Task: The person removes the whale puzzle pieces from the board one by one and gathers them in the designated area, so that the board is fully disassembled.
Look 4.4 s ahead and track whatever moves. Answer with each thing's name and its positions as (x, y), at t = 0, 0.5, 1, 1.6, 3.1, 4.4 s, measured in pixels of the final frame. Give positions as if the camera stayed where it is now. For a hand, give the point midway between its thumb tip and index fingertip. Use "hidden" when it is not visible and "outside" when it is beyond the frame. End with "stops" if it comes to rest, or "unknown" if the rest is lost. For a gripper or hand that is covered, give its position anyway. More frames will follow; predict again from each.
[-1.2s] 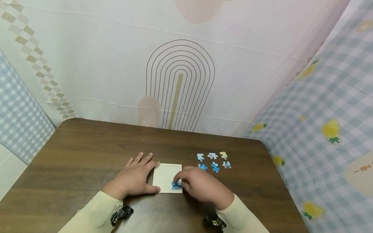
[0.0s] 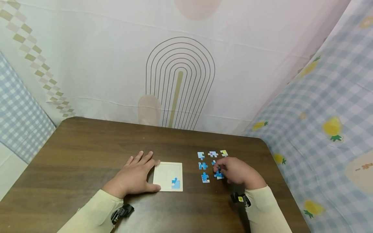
right hand: (220, 171) (220, 170) (220, 170) (205, 165) (174, 184) (181, 179)

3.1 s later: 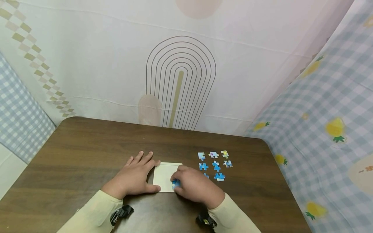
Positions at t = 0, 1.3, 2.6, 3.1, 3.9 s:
light blue puzzle corner piece: (176, 184) (180, 182) (232, 169) (233, 173) (230, 174)
right hand: (174, 185) (181, 180) (234, 165) (234, 169) (229, 171)

